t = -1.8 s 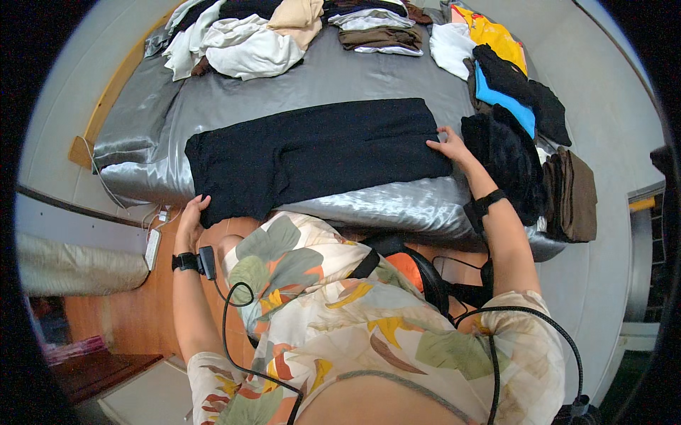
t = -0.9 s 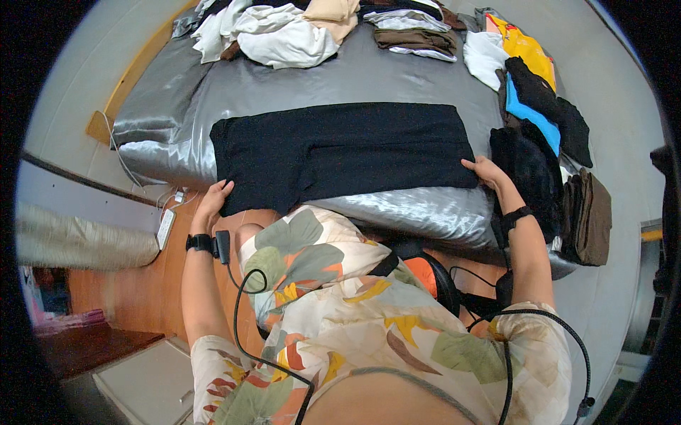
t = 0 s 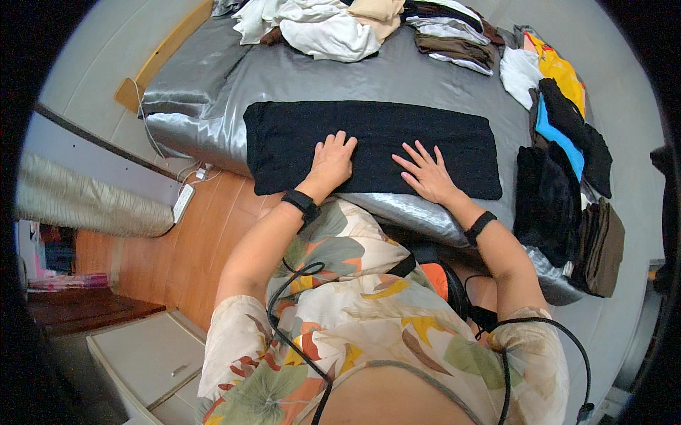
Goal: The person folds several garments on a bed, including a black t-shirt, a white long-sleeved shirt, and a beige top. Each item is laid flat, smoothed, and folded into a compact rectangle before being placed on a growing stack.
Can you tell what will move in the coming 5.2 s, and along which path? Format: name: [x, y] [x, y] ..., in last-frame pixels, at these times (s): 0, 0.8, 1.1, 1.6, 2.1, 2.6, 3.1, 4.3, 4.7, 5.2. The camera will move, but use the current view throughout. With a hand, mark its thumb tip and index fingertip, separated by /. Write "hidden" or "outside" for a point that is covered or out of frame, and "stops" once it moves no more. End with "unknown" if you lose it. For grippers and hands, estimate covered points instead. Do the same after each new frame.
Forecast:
black t-shirt: [372, 147] [381, 146] [381, 145] [382, 148] [376, 148] [378, 143] [348, 151] [336, 150] [349, 142] [390, 152]
left hand: [348, 158]/[353, 142] [369, 163]/[368, 135] [366, 167]/[366, 140] [368, 166]/[366, 140] [442, 164]/[437, 137] [435, 141]/[426, 127] [338, 117]/[348, 127] [264, 115]/[258, 112] [283, 74]/[283, 68] [426, 95]/[416, 89]
right hand: [404, 175]/[396, 156] [476, 150]/[478, 137] [477, 153]/[473, 143] [485, 157]/[485, 157] [483, 147]/[489, 155] [485, 128]/[493, 117] [351, 117]/[368, 112] [266, 189]/[255, 166] [302, 168]/[304, 141] [421, 183]/[416, 183]

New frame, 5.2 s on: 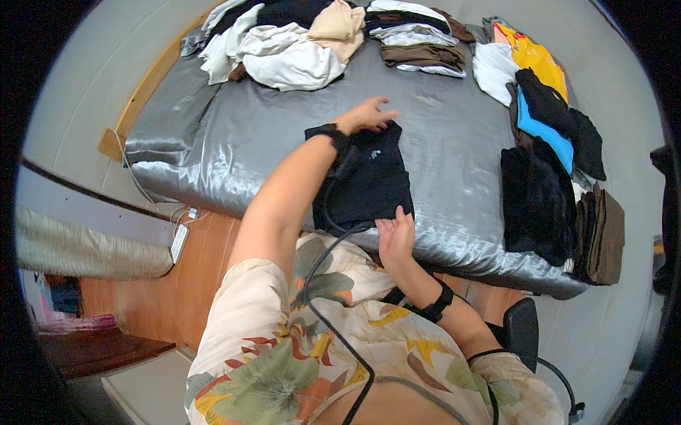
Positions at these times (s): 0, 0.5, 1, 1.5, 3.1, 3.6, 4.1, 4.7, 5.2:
black t-shirt: [367, 178] [364, 170] [381, 175] stops
left hand: [396, 113]/[386, 107] [343, 143]/[331, 139] [338, 133]/[320, 118] [340, 136]/[333, 135] unknown
right hand: [400, 207]/[397, 206] [397, 172]/[411, 169] [409, 138]/[414, 125] [444, 147]/[454, 152] [428, 189]/[434, 183] [427, 189]/[434, 184] [427, 190]/[433, 186] stops

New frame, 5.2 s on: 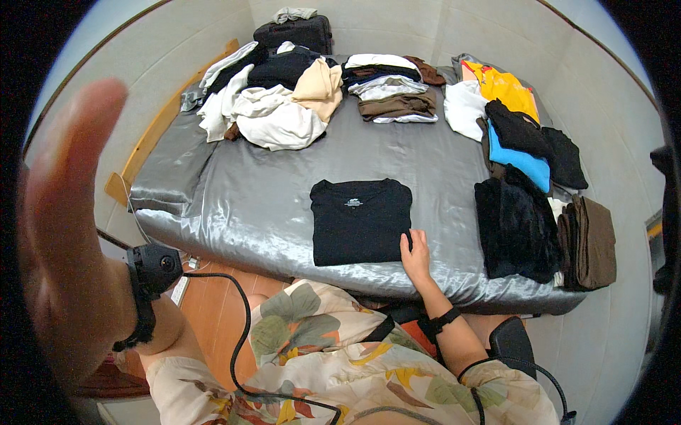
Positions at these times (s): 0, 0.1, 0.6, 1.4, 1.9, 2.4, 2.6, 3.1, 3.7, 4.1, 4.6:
black t-shirt: [361, 222] [361, 222] [361, 222] [363, 221] [366, 221] [369, 216] [359, 221] [357, 217] [362, 224] [370, 206] [378, 229]
right hand: [403, 236]/[409, 231] [404, 235]/[409, 230] [404, 229]/[411, 225] [405, 185]/[409, 181] [406, 237]/[411, 237] [402, 208]/[405, 190] [376, 197]/[379, 177] [377, 200]/[379, 184] [393, 214]/[386, 217] [409, 209]/[407, 193] [435, 227]/[412, 221]

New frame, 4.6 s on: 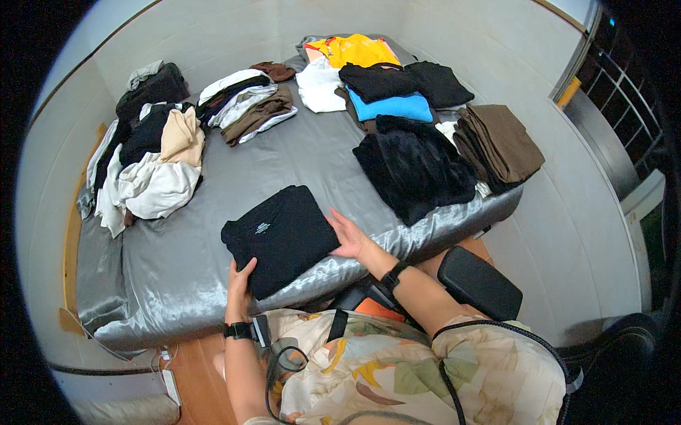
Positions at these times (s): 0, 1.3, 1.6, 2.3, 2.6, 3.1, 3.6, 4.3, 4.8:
black t-shirt: [281, 239] [293, 222] [291, 225] [289, 89] [351, 20] [380, 77] [378, 71] [390, 79] [390, 79]
left hand: [256, 261]/[247, 252] [257, 236]/[250, 229] [251, 241]/[247, 234] [288, 219]/[276, 202] [291, 220]/[278, 205] unknown
right hand: [330, 210]/[309, 216] [321, 220]/[316, 216] [305, 233]/[308, 222] [295, 97]/[292, 85] [353, 31]/[352, 16] [389, 94]/[392, 82] [392, 81]/[389, 67] [256, 172]/[261, 160] [180, 199]/[160, 182]

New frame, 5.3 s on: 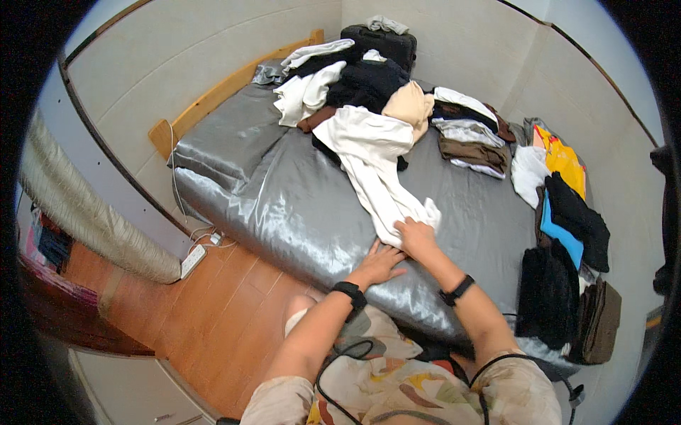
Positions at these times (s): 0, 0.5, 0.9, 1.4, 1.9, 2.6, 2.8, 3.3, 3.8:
white long-sleeved shirt: [375, 172] [415, 260] [418, 261] [473, 266] [458, 255] [458, 255] [458, 255] [459, 259] [439, 259]
crumpled black garment: [326, 150] [326, 150] [326, 150] [326, 150] [360, 150] [280, 83] [246, 44] [280, 124] [280, 124]
left hand: [406, 276]/[408, 256] [389, 254]/[367, 222] [415, 239]/[403, 236] [469, 261]/[464, 242] [348, 174]/[312, 142] [271, 76]/[260, 72] [261, 66]/[230, 58] [428, 261]/[440, 224] [383, 188]/[383, 183]
right hand: [404, 236]/[398, 227] [471, 330]/[465, 331] [469, 322]/[465, 319] [486, 279]/[495, 265] [456, 293]/[465, 270] [458, 296]/[466, 271] [457, 295]/[465, 271] [456, 290]/[465, 269] [470, 285]/[480, 265]

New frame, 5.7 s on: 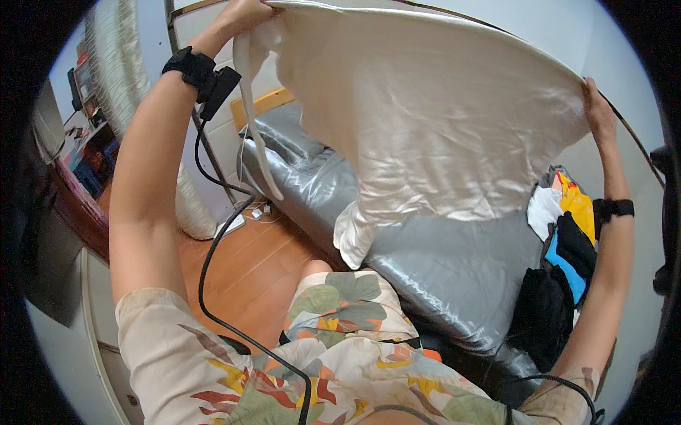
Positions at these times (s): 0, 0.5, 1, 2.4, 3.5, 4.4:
white long-sleeved shirt: [426, 117] [370, 183] [323, 213] [359, 152] [337, 282] [448, 364]
left hand: [273, 11]/[272, 9] [276, 60]/[279, 56] [278, 94]/[286, 88] [208, 91]/[217, 78] [173, 274]/[188, 254] [77, 177]/[70, 141]
right hand: [584, 88]/[585, 79] [558, 149]/[559, 143] [414, 211]/[411, 208] [558, 148]/[554, 137] [546, 270]/[548, 264] [562, 316]/[563, 307]

